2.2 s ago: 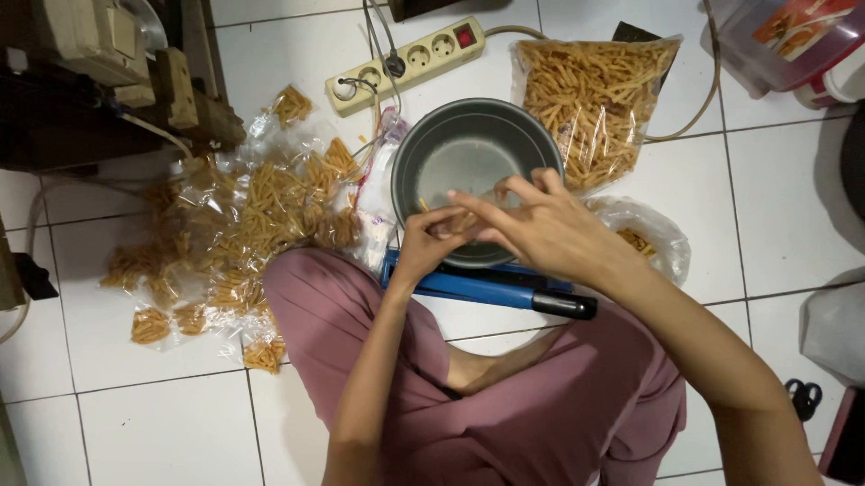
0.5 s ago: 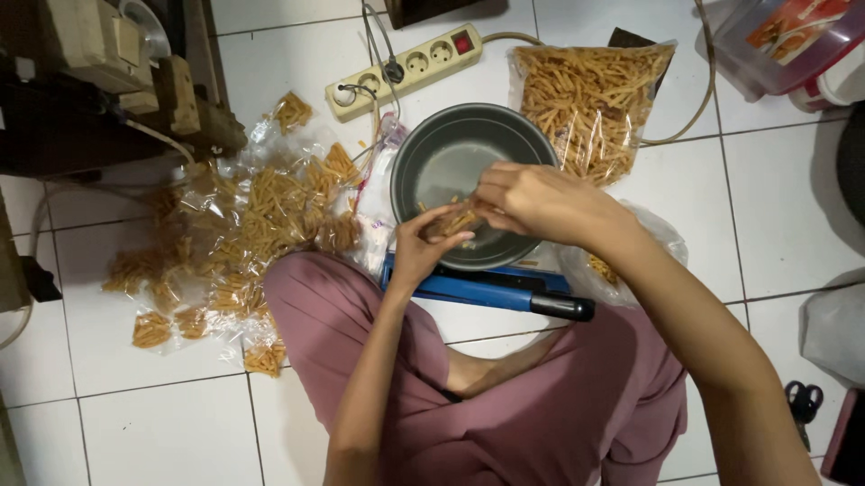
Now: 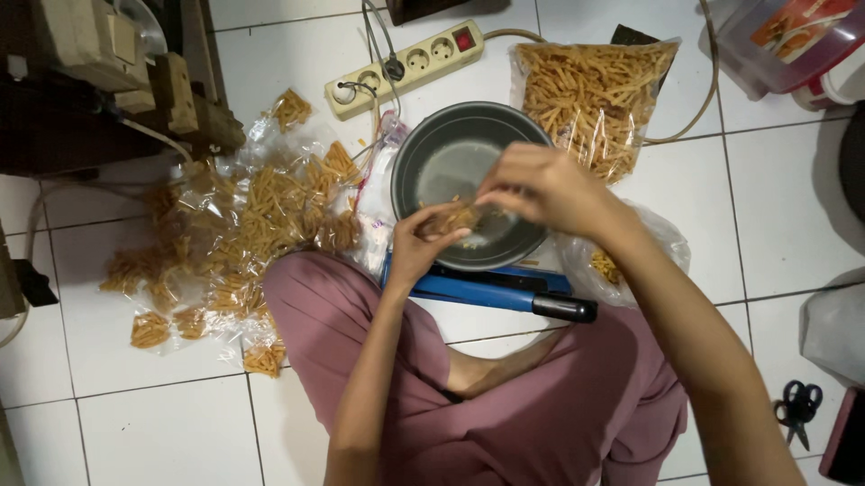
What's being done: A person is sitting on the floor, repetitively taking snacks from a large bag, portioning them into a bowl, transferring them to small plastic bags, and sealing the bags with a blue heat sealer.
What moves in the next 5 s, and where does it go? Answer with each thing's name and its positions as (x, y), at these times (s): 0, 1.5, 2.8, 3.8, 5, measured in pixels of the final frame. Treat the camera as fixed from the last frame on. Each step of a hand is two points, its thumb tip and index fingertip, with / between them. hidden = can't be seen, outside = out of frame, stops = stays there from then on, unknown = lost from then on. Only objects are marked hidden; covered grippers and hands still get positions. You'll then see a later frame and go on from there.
small clear plastic snack bag: (458, 217) (432, 215) (467, 234) (401, 216) (421, 207)
left hand: (475, 235)/(463, 203) (449, 231)/(433, 207) (486, 248)/(475, 219) (421, 227)/(402, 202) (431, 222)/(419, 200)
right hand: (486, 202)/(491, 200) (480, 226)/(479, 218) (487, 237)/(492, 236) (471, 200)/(467, 198) (465, 254)/(463, 249)

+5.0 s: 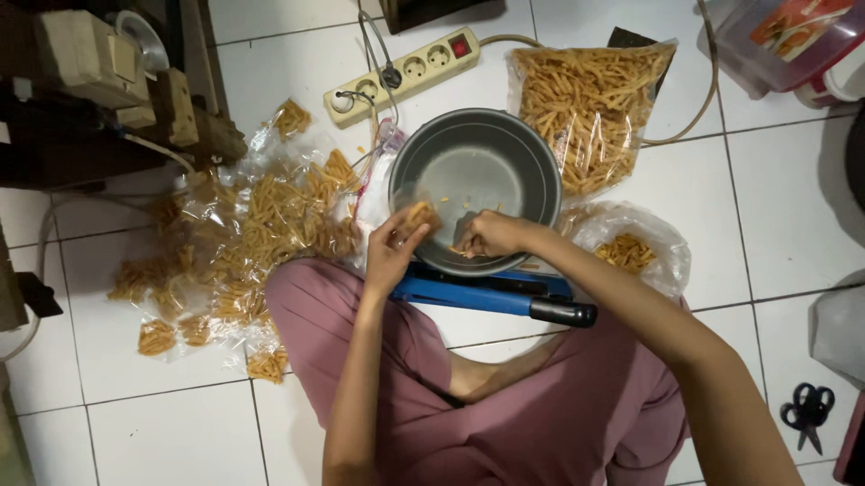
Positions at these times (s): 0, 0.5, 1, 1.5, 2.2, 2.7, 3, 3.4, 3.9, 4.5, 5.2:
small clear plastic snack bag: (418, 213) (438, 217) (466, 230) (473, 234) (465, 228) (468, 225) (467, 227) (466, 228) (464, 230) (461, 227) (460, 221)
pinch of yellow snack sticks: (464, 251) (475, 254) (512, 178) (485, 199) (492, 207) (493, 207) (488, 219) hidden hidden hidden hidden
left hand: (427, 228)/(415, 206) (453, 235)/(433, 209) (481, 251)/(471, 217) (491, 257)/(480, 219) (482, 242)/(471, 212) (480, 240)/(468, 211) (483, 244)/(472, 214) (475, 238)/(469, 211) (474, 241)/(469, 208) (475, 243)/(461, 214) (473, 235)/(465, 210)
right hand: (463, 259)/(461, 254) (478, 259)/(468, 253) (520, 190)/(508, 163) (484, 210)/(481, 192) (500, 219)/(490, 204) (506, 212)/(494, 202) (505, 221)/(495, 218) (491, 220)/(487, 209) (483, 223)/(479, 203) (484, 213)/(476, 203) (493, 222)/(477, 190)

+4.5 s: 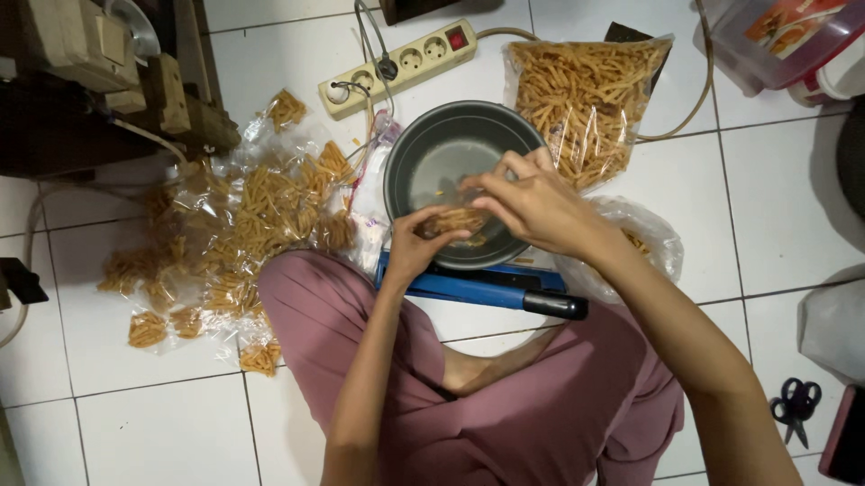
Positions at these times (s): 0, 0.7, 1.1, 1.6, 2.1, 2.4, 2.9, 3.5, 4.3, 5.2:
small clear plastic snack bag: (456, 219) (455, 212) (424, 197) (425, 198) (430, 200) (448, 205) (454, 210) (431, 200) (441, 201) (432, 196)
left hand: (470, 234)/(456, 205) (467, 227)/(459, 202) (440, 210)/(422, 186) (437, 211)/(420, 187) (445, 213)/(427, 188) (459, 223)/(448, 196) (473, 225)/(462, 195) (450, 213)/(433, 189) (455, 216)/(442, 189) (445, 212)/(428, 187)
right hand: (478, 203)/(471, 193) (487, 212)/(471, 180) (481, 244)/(476, 231) (451, 246)/(442, 247) (482, 252)/(468, 250) (500, 182)/(492, 166) (471, 195)/(468, 195) (480, 223)/(478, 211) (502, 219)/(484, 208) (498, 213)/(494, 204)

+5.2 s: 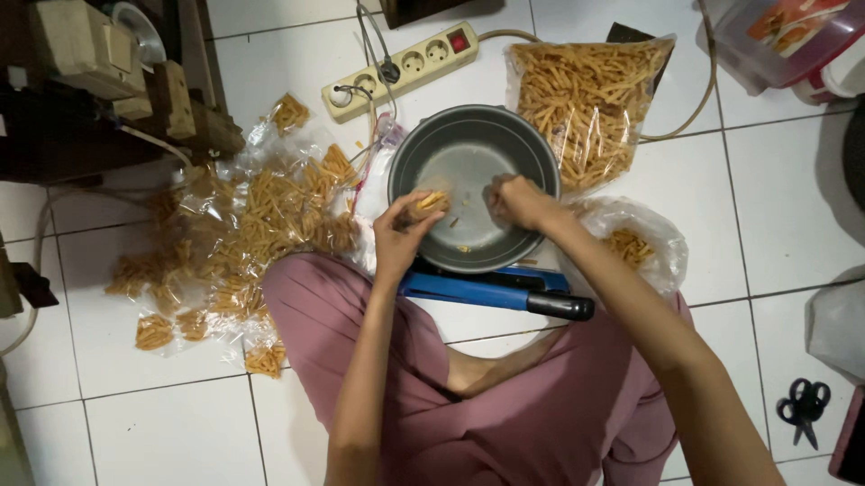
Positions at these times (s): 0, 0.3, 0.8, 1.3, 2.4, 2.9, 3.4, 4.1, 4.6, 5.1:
small clear plastic snack bag: (431, 200) (432, 199) (433, 198) (432, 199) (435, 198) (458, 209) (470, 227) (471, 252) (470, 241) (481, 236)
left hand: (445, 215)/(428, 191) (443, 215)/(427, 189) (443, 214)/(426, 190) (442, 213)/(425, 189) (445, 215)/(429, 189) (467, 226)/(455, 198) (481, 239)/(475, 211) (479, 228)/(480, 220) (473, 214)/(464, 206) (482, 222)/(472, 211)
right hand: (498, 215)/(495, 206) (460, 252)/(454, 247) (471, 257)/(459, 252) (470, 258)/(460, 255) (475, 249)/(467, 243) (481, 193)/(481, 163) (481, 264)/(497, 229) (482, 264)/(500, 251) (483, 243)/(497, 182) (487, 223)/(497, 219)

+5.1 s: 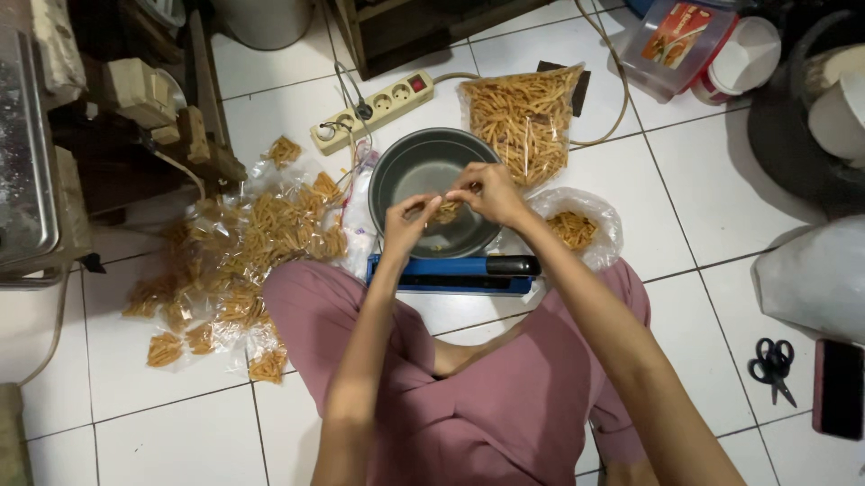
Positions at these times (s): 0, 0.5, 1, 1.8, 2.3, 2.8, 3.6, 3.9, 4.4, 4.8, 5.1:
small clear plastic snack bag: (445, 211) (445, 212) (441, 211) (451, 343) (484, 306) (482, 294) stops
left hand: (444, 200)/(437, 195) (439, 198)/(436, 194) (446, 207)/(442, 198) (453, 330)/(454, 330) (489, 295)/(485, 298) (487, 284)/(482, 286) (488, 284)/(480, 287) (488, 285)/(482, 286) (493, 285)/(483, 284) (491, 291)/(479, 291) (489, 292)/(477, 289)
right hand: (446, 196)/(454, 193) (441, 201)/(454, 197) (436, 201)/(444, 194) (452, 306)/(445, 294) (504, 243)/(489, 229) (511, 254)/(503, 245) (506, 261)/(492, 248) (505, 259)/(492, 247) (503, 256)/(491, 247) stops

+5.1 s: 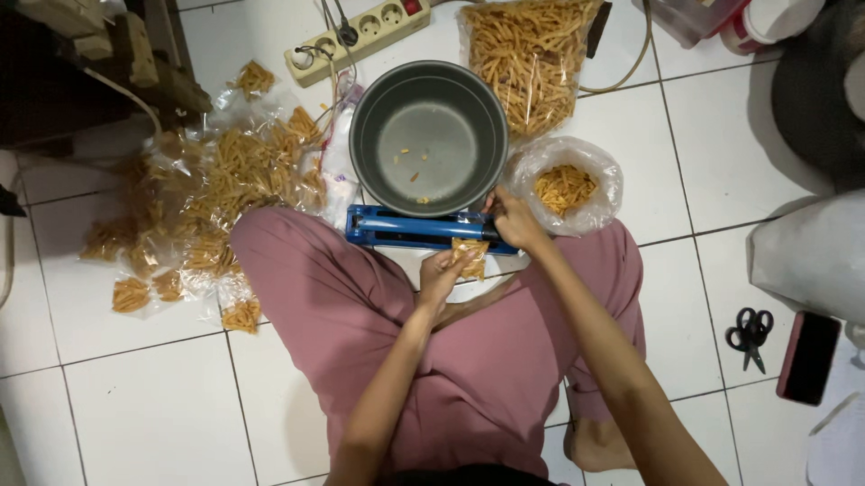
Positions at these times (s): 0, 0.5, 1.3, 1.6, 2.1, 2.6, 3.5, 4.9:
left hand: (479, 252)/(467, 249) (472, 266)/(463, 252) (432, 249)/(451, 259) (460, 242)/(464, 247) (470, 251)/(465, 254) (473, 248)/(467, 250) stops

